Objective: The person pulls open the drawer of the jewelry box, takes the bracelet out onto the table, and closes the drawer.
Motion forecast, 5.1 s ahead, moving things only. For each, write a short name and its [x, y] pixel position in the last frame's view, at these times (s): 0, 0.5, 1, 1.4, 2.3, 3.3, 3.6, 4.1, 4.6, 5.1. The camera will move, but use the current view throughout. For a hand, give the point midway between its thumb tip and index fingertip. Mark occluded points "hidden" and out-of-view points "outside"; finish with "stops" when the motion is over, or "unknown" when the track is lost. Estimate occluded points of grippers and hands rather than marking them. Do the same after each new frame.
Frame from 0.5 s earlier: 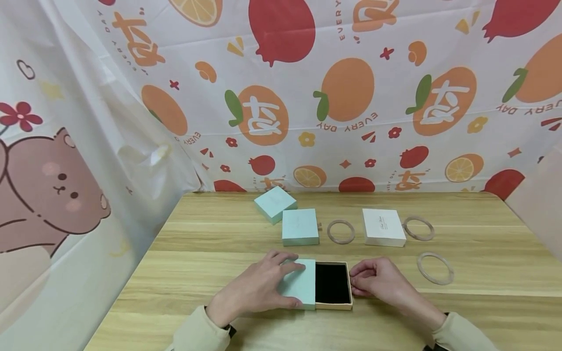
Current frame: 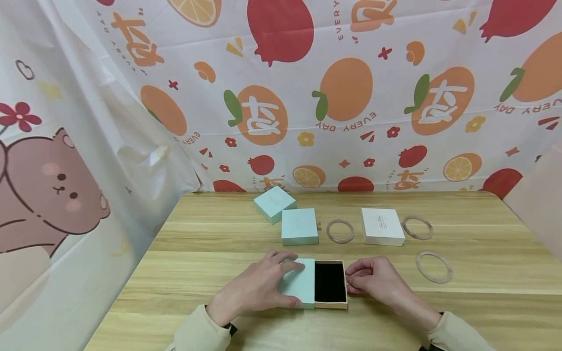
right hand: [331, 281] [330, 280] [324, 279] [321, 279] [315, 279] [312, 281] [311, 280] [309, 281] stops

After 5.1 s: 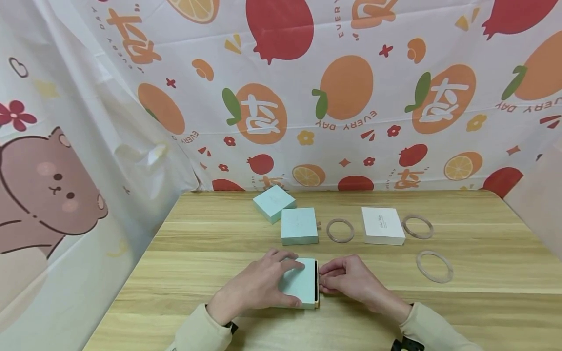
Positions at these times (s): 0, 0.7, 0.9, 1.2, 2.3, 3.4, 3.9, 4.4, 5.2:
mint green drawer jewelry box: [300, 283] [300, 283] [299, 282] [299, 283] [320, 281] [394, 272] [399, 270] [400, 269] [392, 266]
right hand: [304, 280] [301, 281] [301, 281] [301, 280] [343, 273] [434, 260] stops

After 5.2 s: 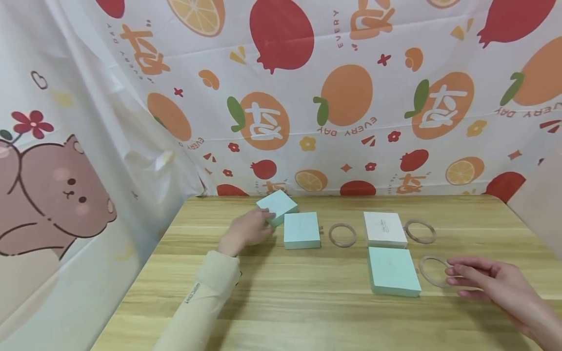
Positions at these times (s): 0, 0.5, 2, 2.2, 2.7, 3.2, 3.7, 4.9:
mint green drawer jewelry box: [278, 207] [252, 221] [268, 278] [273, 281] [276, 283] [269, 282] stops
left hand: [259, 222] [227, 237] [255, 287] [261, 293] [263, 295] [256, 295] stops
right hand: [437, 267] [439, 270] [307, 283] [294, 283] [277, 280] stops

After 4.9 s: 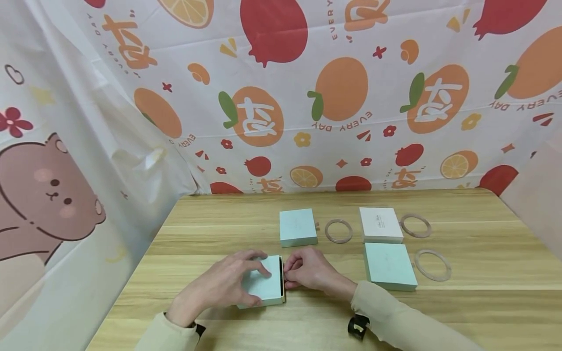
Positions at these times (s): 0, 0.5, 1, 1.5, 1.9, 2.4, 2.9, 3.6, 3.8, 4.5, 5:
left hand: [250, 293] [247, 292] [243, 291] [235, 291] stops
right hand: [270, 277] [268, 277] [267, 276] [269, 275] [270, 274] [270, 274] [274, 274] [277, 275] [277, 276] [282, 275] [284, 276]

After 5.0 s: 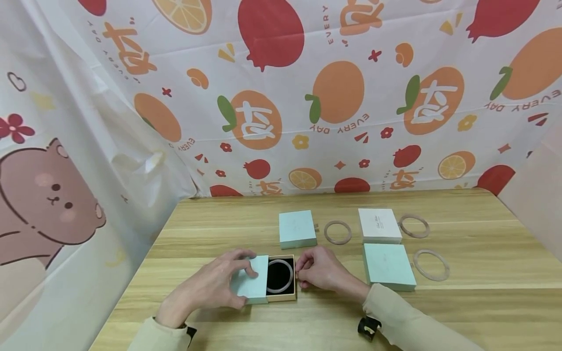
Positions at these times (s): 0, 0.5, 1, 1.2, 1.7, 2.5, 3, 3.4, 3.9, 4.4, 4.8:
right hand: [283, 277] [285, 278] [285, 278] [286, 278] [286, 277] [288, 277] [289, 278] [290, 277] [286, 263] [276, 265] [270, 262]

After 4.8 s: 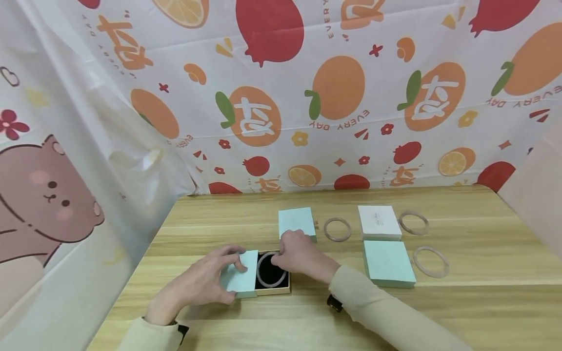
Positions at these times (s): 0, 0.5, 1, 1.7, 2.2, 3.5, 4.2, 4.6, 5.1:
gray-brown bangle bracelet: [272, 269] [305, 264] [324, 270] [326, 269] stops
right hand: [270, 259] [297, 250] [317, 259] [323, 262] [322, 258] [271, 271] [266, 274] [263, 276] [258, 278]

